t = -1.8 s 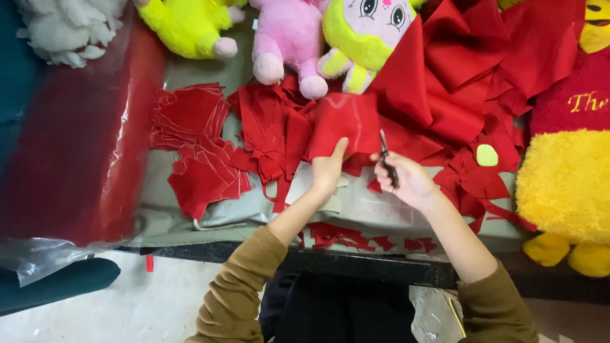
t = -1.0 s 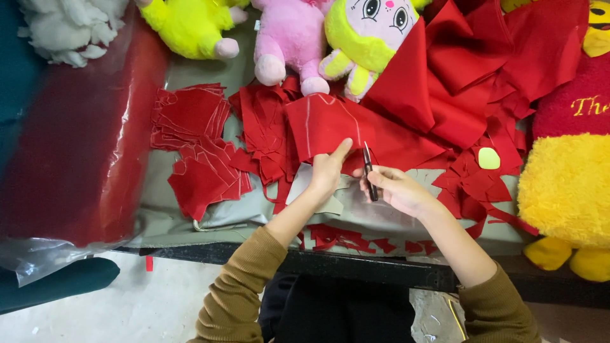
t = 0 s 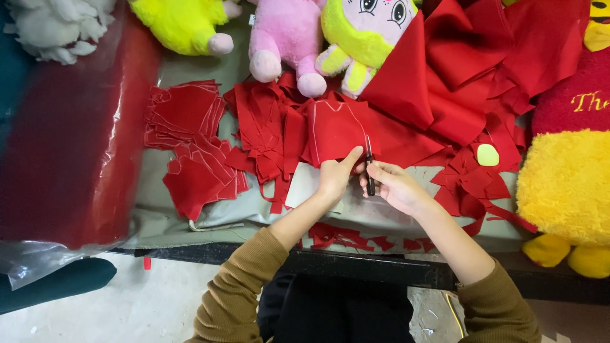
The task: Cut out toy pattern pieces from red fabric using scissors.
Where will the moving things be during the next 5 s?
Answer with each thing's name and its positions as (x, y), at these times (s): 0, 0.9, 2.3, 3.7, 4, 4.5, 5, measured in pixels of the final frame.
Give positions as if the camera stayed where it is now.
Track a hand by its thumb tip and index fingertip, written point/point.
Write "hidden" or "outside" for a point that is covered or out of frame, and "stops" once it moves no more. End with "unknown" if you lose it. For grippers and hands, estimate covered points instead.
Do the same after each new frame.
black thread snips: (369, 167) (370, 166) (373, 164) (374, 164) (373, 162) (377, 158) (377, 158)
left hand: (358, 152)/(356, 161) (358, 155)/(349, 154) (362, 157)/(352, 160) (372, 157)/(355, 168) (372, 156)/(356, 162) (367, 153)/(351, 160) (365, 161)/(349, 156)
right hand: (369, 165)/(360, 172) (371, 163)/(361, 173) (373, 162)/(365, 170) (373, 160)/(366, 172) (370, 160)/(370, 169) (377, 154)/(375, 161) (378, 153)/(374, 162)

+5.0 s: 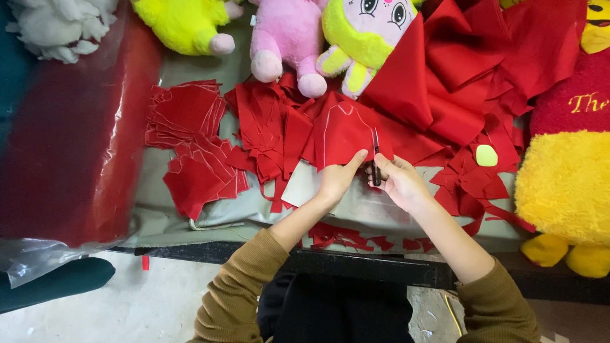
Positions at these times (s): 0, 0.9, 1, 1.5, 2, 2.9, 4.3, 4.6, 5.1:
left hand: (365, 161)/(348, 156) (367, 160)/(350, 156) (367, 158)/(349, 154) (370, 159)/(353, 154) (371, 159)/(352, 155) (379, 153)/(358, 145) (359, 146)/(347, 139) (364, 153)/(354, 145) (362, 150)/(346, 144)

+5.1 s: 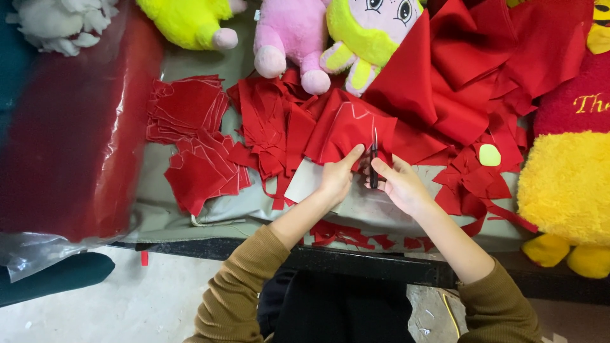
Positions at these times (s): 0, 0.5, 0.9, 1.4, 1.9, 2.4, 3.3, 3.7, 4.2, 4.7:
red fabric piece with chalk outline: (350, 131) (352, 132) (352, 133) (352, 133) (353, 133) (354, 134) (355, 135) (339, 125) (342, 131) (343, 133)
left hand: (365, 148)/(348, 142) (367, 155)/(350, 142) (365, 159)/(350, 145) (365, 160)/(351, 148) (367, 155)/(350, 141) (368, 155)/(350, 139) (369, 148)/(355, 144) (351, 136)/(342, 131) (354, 133)/(337, 122) (363, 144)/(345, 139)
right hand: (372, 156)/(370, 159) (374, 155)/(372, 158) (375, 154)/(373, 160) (377, 153)/(374, 159) (379, 154)/(374, 159) (377, 154)/(375, 160) (376, 155)/(376, 159) (370, 166)/(373, 164) (377, 170)/(376, 173) (373, 159)/(371, 162)

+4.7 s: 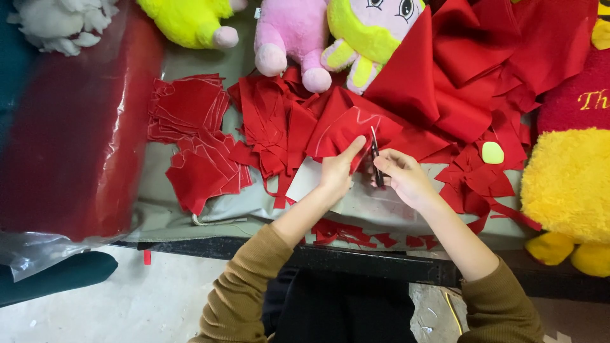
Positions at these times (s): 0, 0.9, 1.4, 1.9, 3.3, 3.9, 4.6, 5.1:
red fabric piece with chalk outline: (344, 132) (346, 137) (347, 138) (349, 140) (349, 141) (351, 144) stops
left hand: (364, 143)/(346, 138) (368, 142)/(345, 134) (368, 147)/(345, 136) (371, 147)/(348, 136) (371, 147)/(351, 138) (377, 149)/(358, 141) (378, 153)/(361, 145) (378, 154)/(362, 146)

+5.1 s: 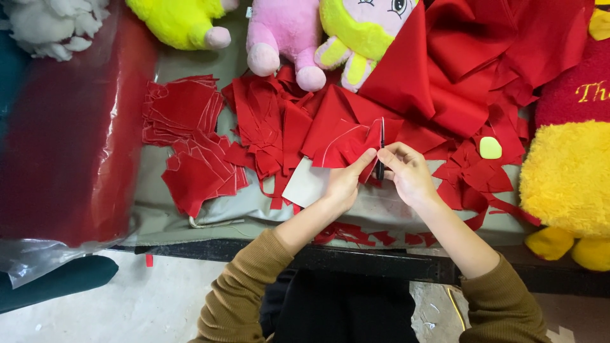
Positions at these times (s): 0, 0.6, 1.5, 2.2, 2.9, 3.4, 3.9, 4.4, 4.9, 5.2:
black thread snips: (381, 151) (396, 140) (390, 148) (393, 147) (392, 147) (391, 146) (393, 148) (394, 149) (399, 146) (411, 141)
red fabric piece with chalk outline: (349, 145) (352, 129) (346, 129) (351, 133) (351, 134) (350, 134) (352, 134) (350, 136) (357, 142) (367, 123)
left hand: (375, 151)/(359, 144) (365, 142)/(360, 146) (354, 143)/(356, 143) (358, 147)/(361, 148) (358, 149)/(360, 150) (358, 148)/(360, 150) (359, 149)/(360, 151) (359, 140)/(356, 150) (371, 154)/(362, 162) (318, 122)/(351, 129)
right hand: (379, 149)/(378, 153) (394, 140)/(390, 141) (390, 146)/(386, 154) (393, 145)/(383, 151) (389, 146)/(390, 155) (389, 147)/(387, 155) (390, 147)/(388, 155) (395, 147)/(386, 153) (390, 147)/(393, 159) (390, 143)/(400, 152)

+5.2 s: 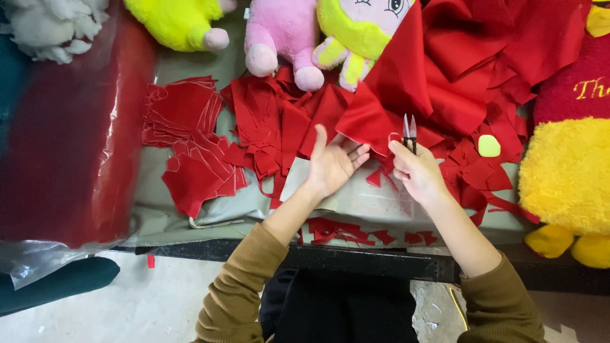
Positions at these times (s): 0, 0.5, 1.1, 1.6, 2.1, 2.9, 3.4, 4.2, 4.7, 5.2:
black thread snips: (410, 141) (389, 152) (376, 154) (381, 154) stops
red fabric piece with chalk outline: (366, 124) (343, 130) (336, 123) (346, 128) (346, 118) (346, 124) stops
left hand: (317, 123)/(350, 130) (353, 139)/(343, 127) (351, 135)/(341, 122) (363, 146)/(358, 136) (355, 140)/(354, 139) (365, 148)/(361, 148) stops
right hand: (390, 144)/(400, 153) (390, 148)/(380, 159) (383, 155)/(374, 169) (385, 153)/(380, 168) stops

